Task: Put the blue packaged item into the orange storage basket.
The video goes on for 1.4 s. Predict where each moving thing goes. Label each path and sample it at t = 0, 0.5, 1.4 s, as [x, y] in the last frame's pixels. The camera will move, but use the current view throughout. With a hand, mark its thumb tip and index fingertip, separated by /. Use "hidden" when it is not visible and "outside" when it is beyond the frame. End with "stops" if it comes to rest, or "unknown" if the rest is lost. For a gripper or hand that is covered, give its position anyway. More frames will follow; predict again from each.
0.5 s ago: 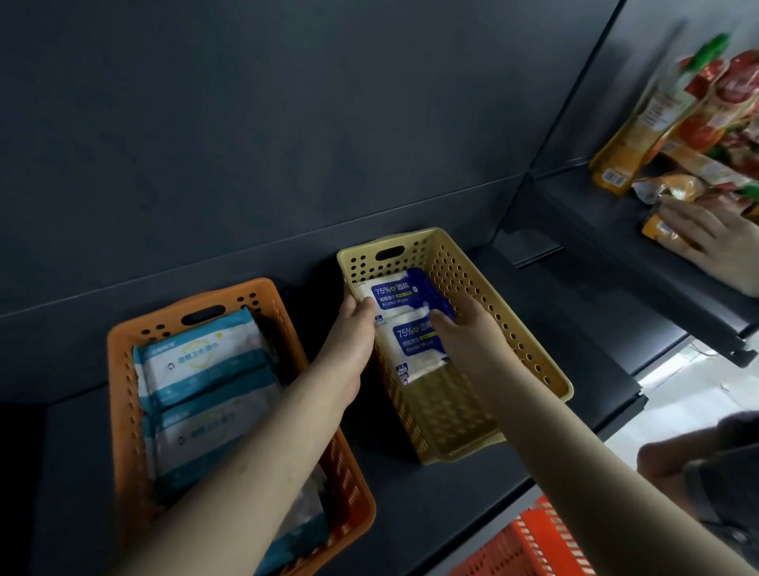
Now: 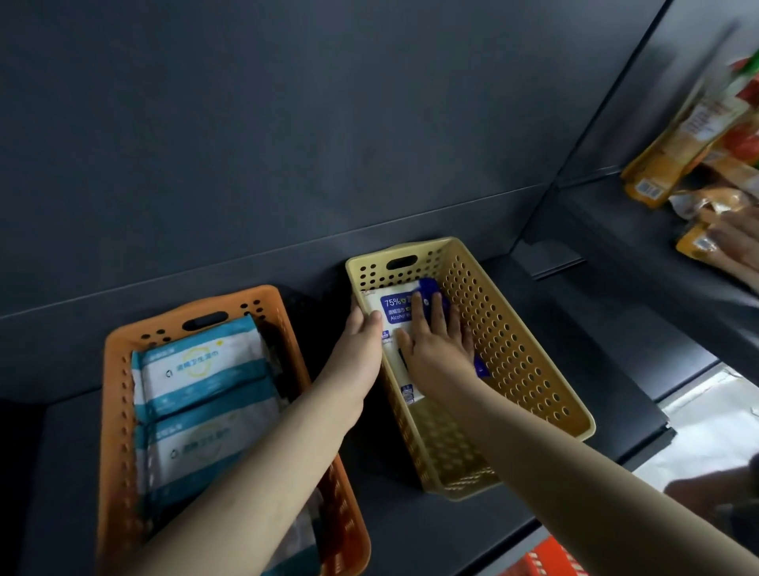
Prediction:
left hand: [376, 306]/[372, 290] [376, 304]/[363, 290] [265, 388]/[249, 342]
right hand: [401, 323]/[420, 289] [393, 317]/[396, 282] [397, 358]/[394, 322]

